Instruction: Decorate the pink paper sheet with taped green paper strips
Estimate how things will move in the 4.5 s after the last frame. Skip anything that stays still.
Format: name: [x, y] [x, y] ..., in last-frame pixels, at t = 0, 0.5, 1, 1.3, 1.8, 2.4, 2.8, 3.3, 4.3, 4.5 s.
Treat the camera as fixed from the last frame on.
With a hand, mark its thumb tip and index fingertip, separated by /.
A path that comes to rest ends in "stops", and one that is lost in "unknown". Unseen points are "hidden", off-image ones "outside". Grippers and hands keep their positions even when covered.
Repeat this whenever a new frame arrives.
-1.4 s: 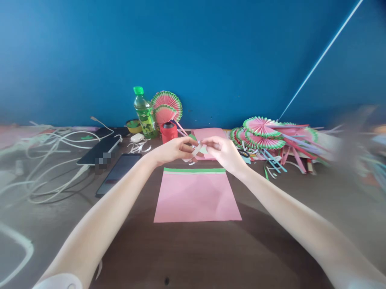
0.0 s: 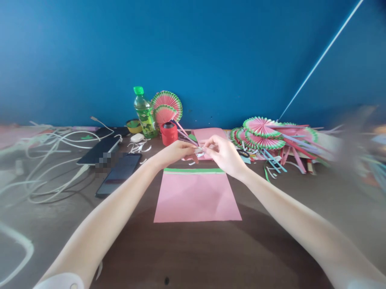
white tape roll: [198, 151] [198, 150] [198, 150] [198, 150] [198, 150] [175, 154] [168, 157] stops
left hand: [200, 150]/[201, 160] [198, 148]/[197, 157] [195, 148]/[195, 155] [197, 148]/[192, 155] [197, 148]/[190, 154] [172, 159]/[172, 164] [194, 146]/[194, 148] [197, 155]/[195, 158] [213, 168]/[215, 171] [213, 169]/[214, 171]
right hand: [203, 148]/[206, 150] [204, 148]/[205, 150] [206, 147]/[205, 150] [206, 148]/[206, 150] [206, 148]/[206, 151] [206, 147]/[206, 149] [206, 149]/[205, 148] [213, 144]/[215, 148] [225, 167]/[230, 169] [226, 168]/[229, 169]

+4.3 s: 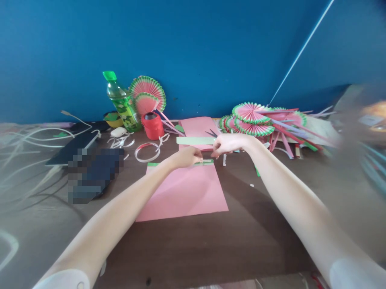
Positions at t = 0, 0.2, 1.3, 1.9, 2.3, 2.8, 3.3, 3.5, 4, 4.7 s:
right hand: [211, 158]/[216, 160] [212, 159]/[216, 161] [210, 167]/[216, 165] [206, 168]/[214, 165] [207, 169]/[214, 164] [208, 170]/[215, 165] [207, 168]/[215, 165] stops

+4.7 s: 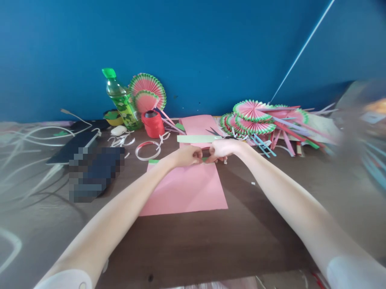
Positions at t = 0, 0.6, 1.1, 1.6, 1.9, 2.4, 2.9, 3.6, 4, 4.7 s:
left hand: [201, 162]/[200, 162] [197, 159]/[197, 161] [194, 160]/[195, 159] [193, 158]/[197, 157] [197, 159]/[198, 160] [201, 157]/[201, 160] [200, 155]/[199, 158] [193, 158]/[194, 161] [184, 160]/[187, 161] [171, 152]/[175, 154]
right hand: [205, 167]/[217, 162] [203, 154]/[214, 159] [207, 148]/[216, 152] [203, 159]/[203, 163] [202, 161]/[202, 163] [203, 161]/[205, 163] [204, 158]/[204, 161] [207, 158]/[204, 162] [204, 160]/[202, 158] [204, 163]/[207, 164]

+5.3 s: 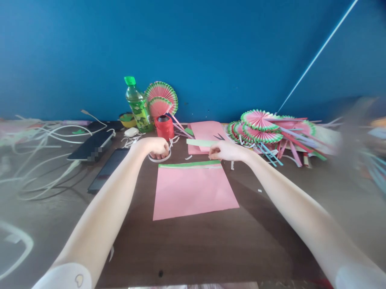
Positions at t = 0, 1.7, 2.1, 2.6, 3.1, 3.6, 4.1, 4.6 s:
white tape roll: [159, 155] [194, 138] [193, 137] [187, 138] [183, 139] [181, 138] [179, 139] [179, 142]
black-handled scissors: [221, 138] [221, 138] [221, 138] [221, 138] [234, 143] [243, 116] [244, 109] [221, 135]
left hand: [168, 158]/[167, 159] [197, 152]/[203, 146] [199, 143]/[200, 137] [193, 142]/[194, 140] [189, 141]/[186, 143] [186, 142]/[184, 140] [187, 142]/[184, 140] [188, 147]/[186, 144]
right hand: [212, 158]/[211, 160] [199, 144]/[208, 139] [202, 138]/[206, 140] [227, 137]/[225, 134] [239, 146]/[235, 143] [252, 122]/[248, 115] [250, 121]/[247, 110] [225, 137]/[217, 139]

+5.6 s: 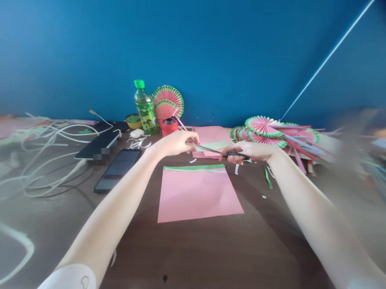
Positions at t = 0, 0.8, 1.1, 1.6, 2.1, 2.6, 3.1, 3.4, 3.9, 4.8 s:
black-handled scissors: [224, 153] [225, 153] [224, 153] [224, 152] [224, 152] [224, 152] [225, 152] [225, 152] [226, 155] [236, 151]
left hand: [196, 149]/[198, 148] [197, 149]/[201, 146] [197, 148]/[202, 146] [198, 147]/[202, 146] [199, 147]/[202, 146] [199, 148]/[202, 146] [198, 149]/[200, 147] [198, 150]/[200, 148] [196, 154]/[198, 152] [194, 147]/[197, 139]
right hand: [229, 160]/[221, 162] [229, 160]/[223, 161] [229, 159]/[223, 161] [229, 159]/[223, 160] [227, 159]/[223, 160] [230, 159]/[223, 158] [229, 160]/[223, 158] [230, 161]/[223, 158] [231, 162]/[226, 162] [233, 147]/[231, 148]

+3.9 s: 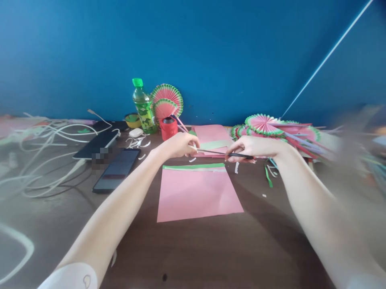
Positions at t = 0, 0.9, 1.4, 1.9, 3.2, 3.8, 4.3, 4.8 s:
white tape roll: [193, 147] [194, 145] [200, 147] [201, 148] [201, 142] stops
black-handled scissors: [226, 154] [236, 150] [244, 153] stops
left hand: [196, 153]/[198, 151] [194, 146]/[197, 138] [204, 150]/[203, 144] [205, 148]/[205, 145] [206, 148]/[208, 142] [206, 149]/[207, 142] [204, 149]/[206, 143] [206, 152]/[208, 143]
right hand: [231, 161]/[226, 161] [233, 146]/[231, 147] [209, 144]/[205, 140] [206, 147]/[203, 145] [206, 147]/[205, 149] [208, 145]/[206, 147] [207, 146]/[205, 148] [211, 148]/[209, 145]

